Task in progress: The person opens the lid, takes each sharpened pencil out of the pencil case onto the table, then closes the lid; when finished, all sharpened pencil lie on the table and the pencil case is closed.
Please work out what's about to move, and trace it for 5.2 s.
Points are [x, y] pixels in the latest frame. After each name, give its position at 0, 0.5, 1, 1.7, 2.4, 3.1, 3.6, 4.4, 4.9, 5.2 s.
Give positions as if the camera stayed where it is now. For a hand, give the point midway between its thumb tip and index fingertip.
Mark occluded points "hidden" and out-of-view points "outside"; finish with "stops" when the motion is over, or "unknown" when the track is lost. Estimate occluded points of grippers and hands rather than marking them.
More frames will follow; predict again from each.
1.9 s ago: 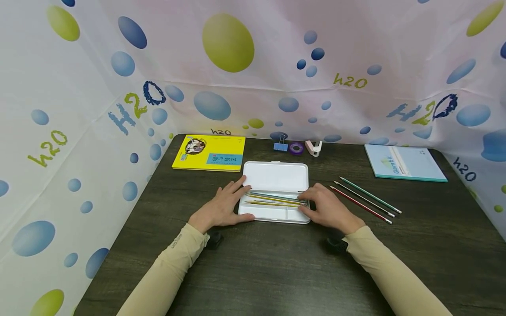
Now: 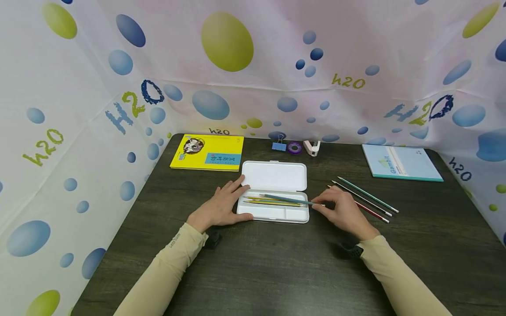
teal pencil: [290, 200] [312, 200] [336, 202] [354, 205] stops
right hand: [313, 206] [335, 208] [359, 215] [375, 220] [374, 222] [369, 219] [337, 209] [300, 202] [295, 206] [295, 206]

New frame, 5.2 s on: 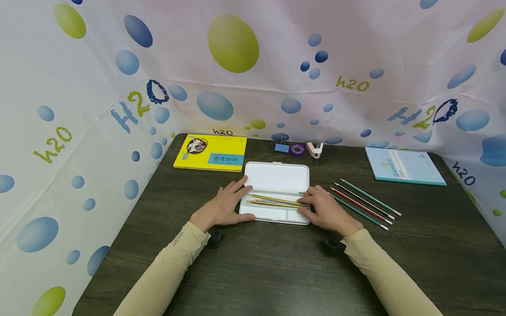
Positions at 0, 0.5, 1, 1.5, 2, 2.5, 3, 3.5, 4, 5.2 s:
yellow pencil: [279, 200] [278, 202] [280, 203] [283, 202] [291, 202] [319, 204] [350, 208] [356, 213] stops
right hand: [298, 207] [299, 208] [299, 208] [302, 207] [312, 207] [342, 212] [373, 221] [377, 228] [376, 231] [342, 215]

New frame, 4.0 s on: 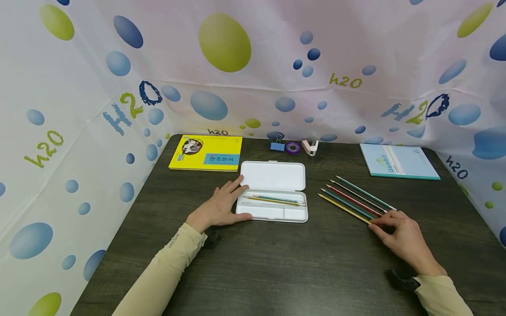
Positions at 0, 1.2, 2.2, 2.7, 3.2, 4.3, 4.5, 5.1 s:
yellow pencil: [276, 202] [276, 202] [276, 202] [275, 202] [273, 203] [278, 204] [282, 203] [309, 203]
right hand: [371, 227] [338, 212] [294, 206] [294, 206] [295, 208] [299, 207] [303, 207] [332, 211]

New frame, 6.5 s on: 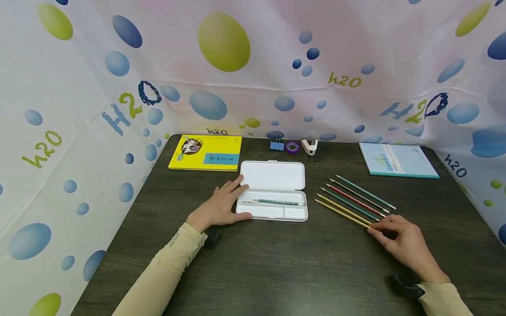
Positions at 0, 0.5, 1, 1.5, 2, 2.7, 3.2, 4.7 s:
green and white patterned pencil: [279, 202] [279, 202] [279, 202] [279, 202] [279, 202] [278, 201] [280, 201] [291, 201]
right hand: [370, 231] [369, 233] [368, 233] [342, 216] [304, 210] [293, 208] [295, 206] [309, 207]

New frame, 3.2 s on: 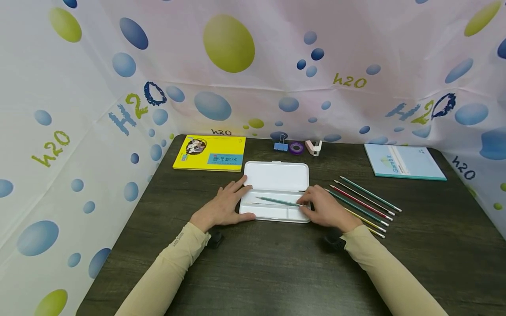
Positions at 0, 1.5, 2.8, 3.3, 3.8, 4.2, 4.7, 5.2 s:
green and white patterned pencil: [283, 202] [294, 202] [350, 219] [348, 223] [348, 223] [348, 223] [374, 238] [374, 238]
right hand: [298, 207] [313, 208] [370, 232] [369, 239] [370, 240] [369, 239] [348, 221] [303, 209]

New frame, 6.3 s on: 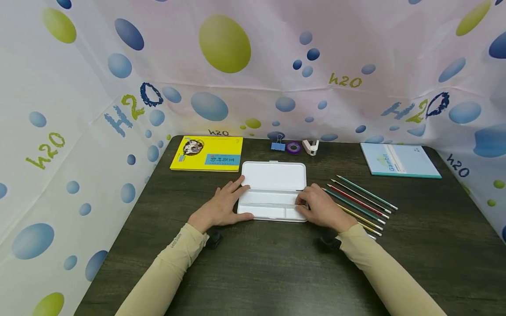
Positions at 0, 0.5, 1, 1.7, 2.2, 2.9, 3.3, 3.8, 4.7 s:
white pencil with dark stripe: [274, 205] [278, 204] [281, 204] [296, 201] [320, 205] [346, 224] stops
right hand: [296, 208] [296, 207] [297, 206] [319, 211] [345, 218] [373, 240] [372, 243] [371, 247] [362, 231]

